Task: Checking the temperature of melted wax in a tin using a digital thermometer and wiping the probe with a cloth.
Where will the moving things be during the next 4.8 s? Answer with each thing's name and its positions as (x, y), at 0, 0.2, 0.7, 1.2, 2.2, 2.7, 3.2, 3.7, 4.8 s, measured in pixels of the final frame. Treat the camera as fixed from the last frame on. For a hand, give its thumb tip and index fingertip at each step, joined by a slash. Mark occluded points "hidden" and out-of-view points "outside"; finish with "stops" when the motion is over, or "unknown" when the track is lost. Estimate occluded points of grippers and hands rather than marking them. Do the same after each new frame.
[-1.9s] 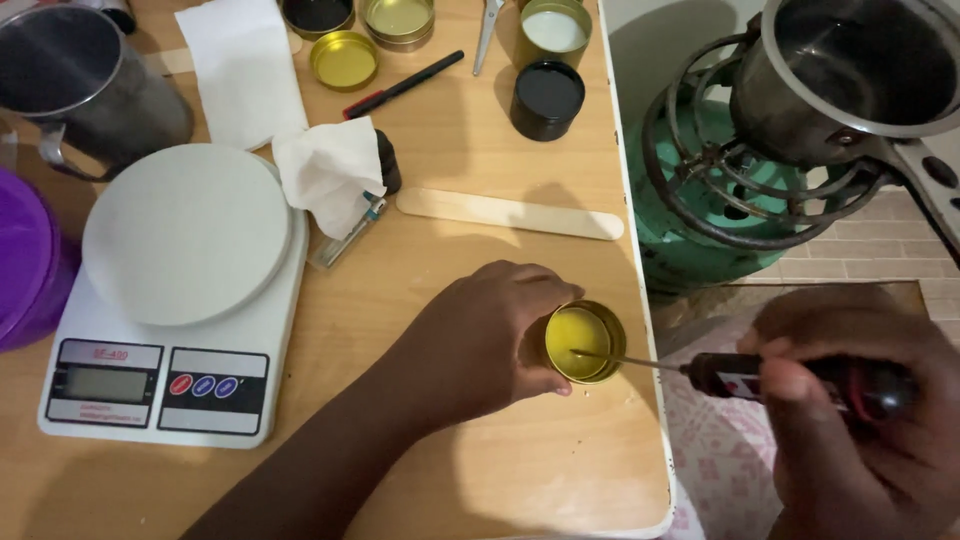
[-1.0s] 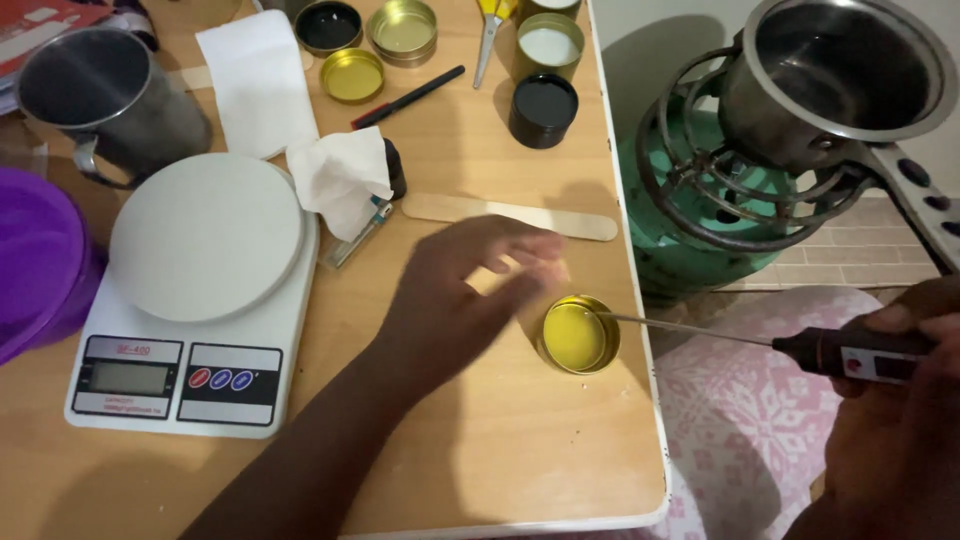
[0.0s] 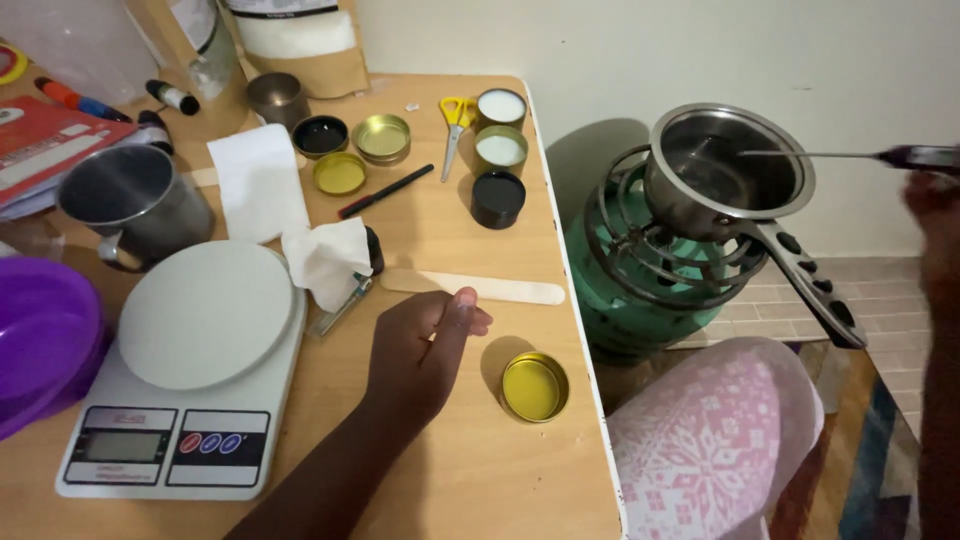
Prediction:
black digital probe thermometer: (915, 158) (828, 163) (807, 164) (798, 162) (788, 173) (800, 168) (782, 172) (794, 168) (823, 170)
left hand: (465, 295)/(487, 327) (471, 293)/(490, 327) (495, 308)/(508, 339) (495, 311)/(504, 340) (497, 313)/(500, 347) (495, 313)/(496, 351) (497, 315)/(493, 354) (496, 315)/(484, 358) (492, 311)/(496, 347)
right hand: (933, 148)/(935, 169) (860, 149)/(877, 149) (837, 150)/(849, 151) (823, 148)/(834, 147) (814, 160)/(827, 157) (824, 157)/(842, 155) (804, 166)/(823, 159) (823, 160)/(840, 157) (859, 162)/(871, 166)

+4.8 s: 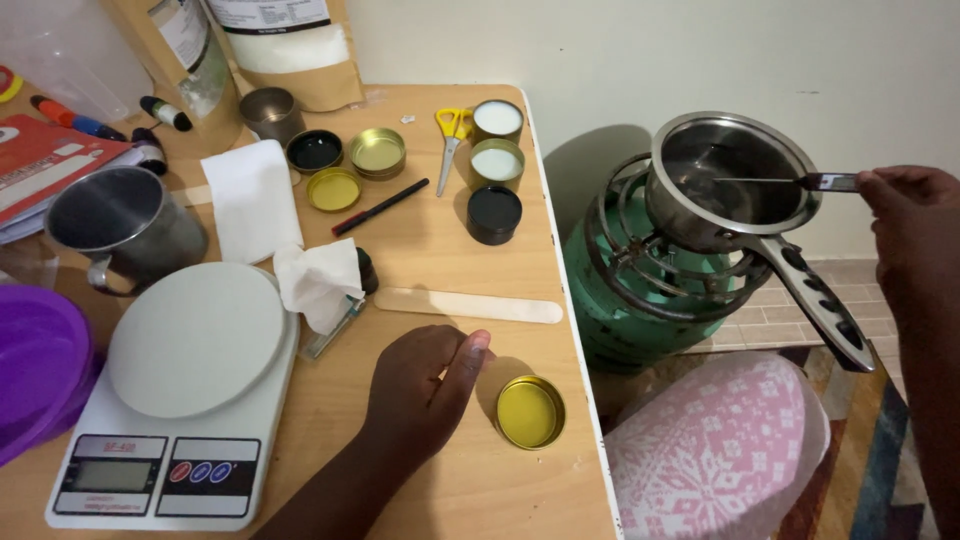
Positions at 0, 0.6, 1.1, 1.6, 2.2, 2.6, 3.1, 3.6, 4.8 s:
black digital probe thermometer: (826, 181) (798, 182) (788, 187) (796, 190) (792, 184) (792, 188) (796, 182) (802, 182) (805, 180)
crumpled white cloth: (318, 282) (318, 282) (327, 274) (379, 288) (425, 312) stops
left hand: (477, 340)/(483, 374) (350, 293)/(280, 234) (316, 264)/(307, 257) (317, 271)/(329, 281) (365, 272)/(385, 303) (363, 272)/(386, 295) (363, 272)/(381, 302) (364, 271)/(379, 304) (363, 271)/(384, 293)
right hand: (864, 173)/(876, 177) (817, 178)/(836, 174) (817, 177)/(837, 175) (825, 180)/(846, 176) (819, 175)/(836, 174) (817, 178)/(829, 166) (830, 173)/(834, 166) (837, 176)/(844, 169) (845, 173)/(856, 163)

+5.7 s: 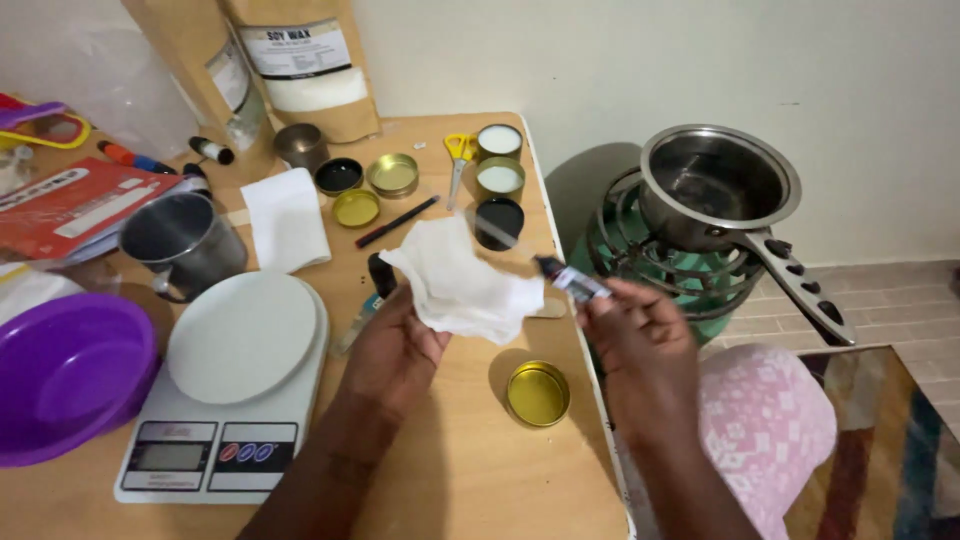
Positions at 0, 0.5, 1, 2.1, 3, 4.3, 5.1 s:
black digital probe thermometer: (567, 279) (567, 313) (496, 336) (616, 336) (402, 426) stops
crumpled white cloth: (459, 282) (452, 304) (460, 326) (342, 290) (359, 339) stops
left hand: (415, 278)/(425, 266) (413, 283)/(418, 267) (445, 300)/(455, 278) (309, 258)/(303, 246) (253, 296)/(217, 263) (399, 295)/(411, 281) (516, 404)/(527, 345)
right hand: (603, 306)/(615, 289) (604, 349)/(623, 331) (531, 374)/(547, 345) (645, 359)/(647, 339) (532, 412)/(565, 352) (821, 362)/(807, 331) (530, 417)/(565, 329)

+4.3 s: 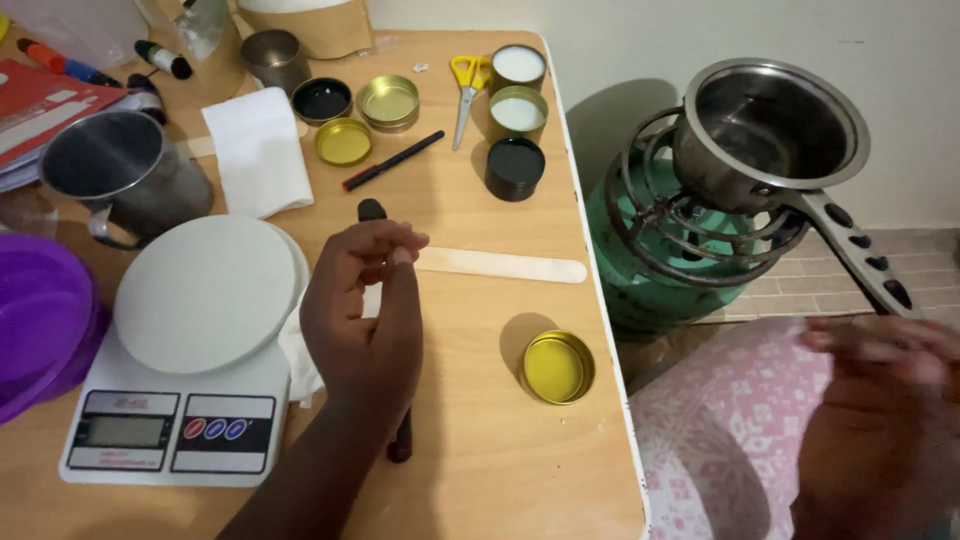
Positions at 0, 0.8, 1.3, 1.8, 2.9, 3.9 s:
crumpled white cloth: (305, 357) (305, 357) (305, 357) (305, 357) (305, 289) (668, 387)
left hand: (394, 256)/(410, 239) (530, 387)/(546, 318) (491, 370)/(505, 279) (517, 409)/(537, 319) (301, 275)/(266, 226) (543, 423)/(563, 323)
right hand: (907, 360)/(889, 320) (547, 403)/(594, 302) (591, 389)/(634, 275) (602, 372)/(611, 289) (671, 354)/(677, 303) (682, 407)/(676, 364)

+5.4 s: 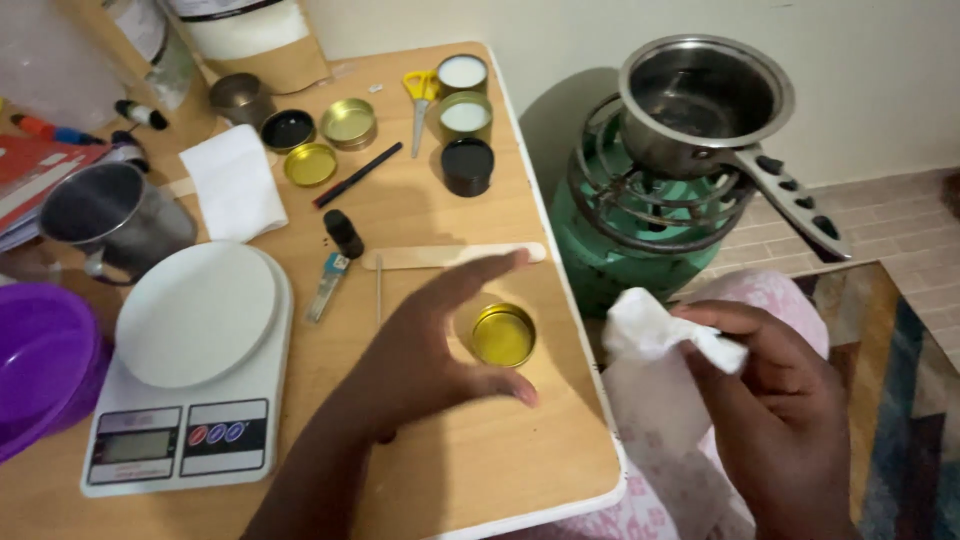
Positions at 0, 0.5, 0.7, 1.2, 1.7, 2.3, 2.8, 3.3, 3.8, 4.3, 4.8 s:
gold tin of melted wax: (502, 334) (502, 334) (498, 338) (498, 322) (479, 325) (498, 328) (498, 335) (498, 335) (501, 338) (515, 322) (498, 336)
crumpled white cloth: (660, 328) (321, 340) (275, 334) stops
left hand: (538, 404)/(527, 267) (318, 308)/(298, 275) (375, 268)/(349, 203) (405, 257)/(411, 263) stops
right hand: (687, 343)/(674, 318) (530, 361)/(543, 302) (484, 396)/(510, 294) (488, 368)/(522, 287) (523, 357)/(570, 243) (493, 373)/(524, 283) (571, 357)/(583, 254) (629, 317)/(633, 286) (493, 385)/(521, 277) (500, 379)/(538, 259) (673, 263)/(626, 227)

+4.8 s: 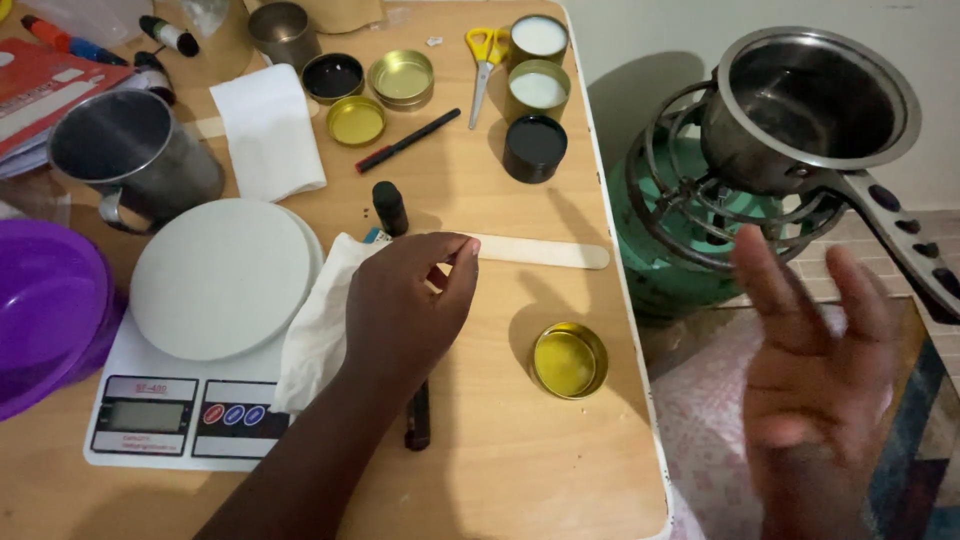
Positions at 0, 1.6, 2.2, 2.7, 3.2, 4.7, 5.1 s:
right hand: (805, 317)/(744, 262) (906, 363)/(849, 298) (554, 411)/(610, 288) (557, 416)/(633, 283) (888, 345)/(858, 326) (594, 442)/(665, 278) (603, 431)/(654, 299)

